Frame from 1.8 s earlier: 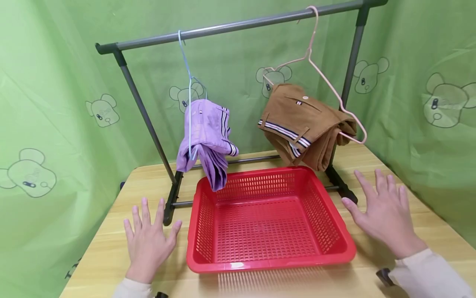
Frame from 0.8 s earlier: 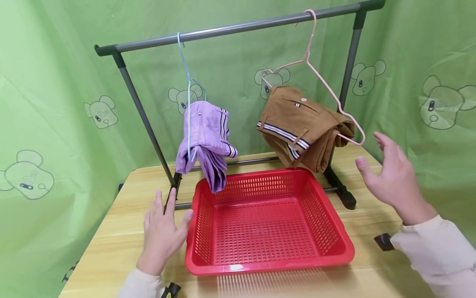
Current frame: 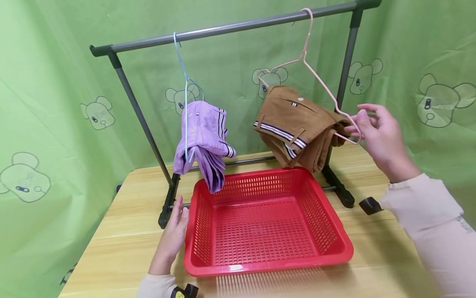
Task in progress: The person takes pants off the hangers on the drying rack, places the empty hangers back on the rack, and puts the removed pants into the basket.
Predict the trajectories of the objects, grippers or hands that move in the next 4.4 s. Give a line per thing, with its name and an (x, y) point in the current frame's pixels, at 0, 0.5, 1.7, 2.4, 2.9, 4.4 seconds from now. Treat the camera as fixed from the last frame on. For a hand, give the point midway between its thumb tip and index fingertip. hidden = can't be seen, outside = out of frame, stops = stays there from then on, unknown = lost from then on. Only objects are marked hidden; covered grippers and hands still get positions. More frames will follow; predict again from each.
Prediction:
left hand: (198, 200) (207, 209) stops
right hand: (365, 110) (346, 110) (340, 109) (339, 106) (337, 103) (344, 104)

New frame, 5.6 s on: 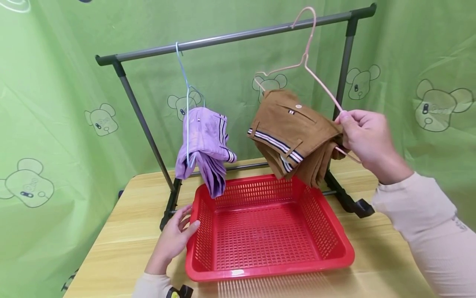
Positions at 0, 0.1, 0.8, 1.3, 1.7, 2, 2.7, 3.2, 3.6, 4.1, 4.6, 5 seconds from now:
pink wire hanger: (306, 89) (306, 90) (301, 96) (300, 98) (300, 100) (300, 102) (298, 104) (296, 106) (297, 106) (296, 107) (296, 109) (294, 110)
brown folded pants: (295, 137) (295, 137) (292, 143) (292, 144) (292, 146) (292, 147) (291, 150) (290, 151) (291, 151) (290, 152) stops
left hand: (209, 211) (208, 209) (224, 198) (234, 189) (243, 177) (255, 171) (269, 165) (280, 164) (285, 162) (284, 161) (286, 164) (289, 161)
right hand: (344, 119) (344, 119) (341, 125) (341, 127) (340, 129) (339, 132) (339, 135) (340, 137) stops

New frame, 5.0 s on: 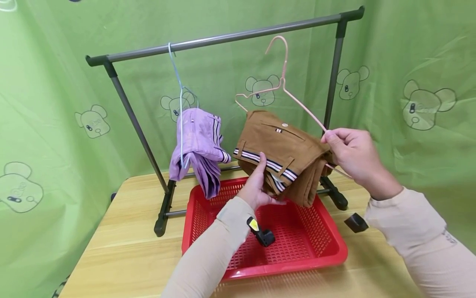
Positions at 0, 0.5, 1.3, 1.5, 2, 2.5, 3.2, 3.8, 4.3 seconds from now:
brown folded pants: (283, 155) (284, 156) (284, 155) (283, 154) (281, 152) (280, 151) (278, 150) stops
left hand: (283, 161) (286, 157) (283, 156) (282, 154) (280, 149) (280, 146) (277, 144) (275, 142) (274, 141)
right hand: (332, 139) (334, 140) (336, 141) (336, 140) (336, 140) (333, 143) (330, 148) stops

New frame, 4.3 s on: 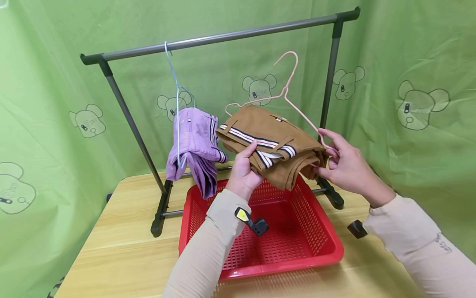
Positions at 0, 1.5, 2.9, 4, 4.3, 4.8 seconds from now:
pink wire hanger: (283, 114) (289, 113) (296, 110) (301, 112) (304, 116) (303, 117)
brown folded pants: (272, 147) (272, 143) (271, 139) (269, 138) (264, 138) (264, 139)
left hand: (272, 140) (270, 137) (266, 135) (262, 133) stops
right hand: (328, 150) (330, 150) (335, 148) (339, 148) (343, 149) (343, 146)

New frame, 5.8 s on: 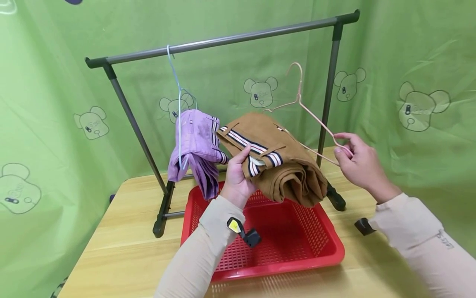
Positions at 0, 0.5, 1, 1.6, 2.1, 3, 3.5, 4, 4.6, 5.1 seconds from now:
brown folded pants: (273, 160) (273, 164) (272, 170) (272, 179) (274, 184) (283, 193) (282, 199) (277, 200) (273, 204) (265, 211)
left hand: (266, 144) (265, 148) (265, 153) (268, 160) (266, 163) (275, 173) (272, 178) (265, 177) (264, 186) (259, 196)
right hand: (344, 142) (344, 140) (345, 138) (346, 136) (345, 135) (348, 135) stops

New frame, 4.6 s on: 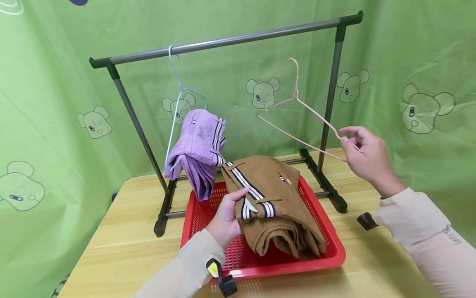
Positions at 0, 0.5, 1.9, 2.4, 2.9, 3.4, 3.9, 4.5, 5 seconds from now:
pink wire hanger: (299, 115) (300, 114) (300, 107) (295, 105) (292, 103) (291, 100) (293, 97) (297, 91) (296, 85)
brown folded pants: (273, 205) (265, 213) (259, 218) stops
left hand: (264, 188) (259, 197) (243, 209) (241, 210) (240, 212) (224, 197) (263, 204) (272, 211) (268, 211)
right hand: (350, 136) (352, 135) (353, 129) (349, 127) (347, 125) (346, 123) (348, 120) (350, 116) (350, 112)

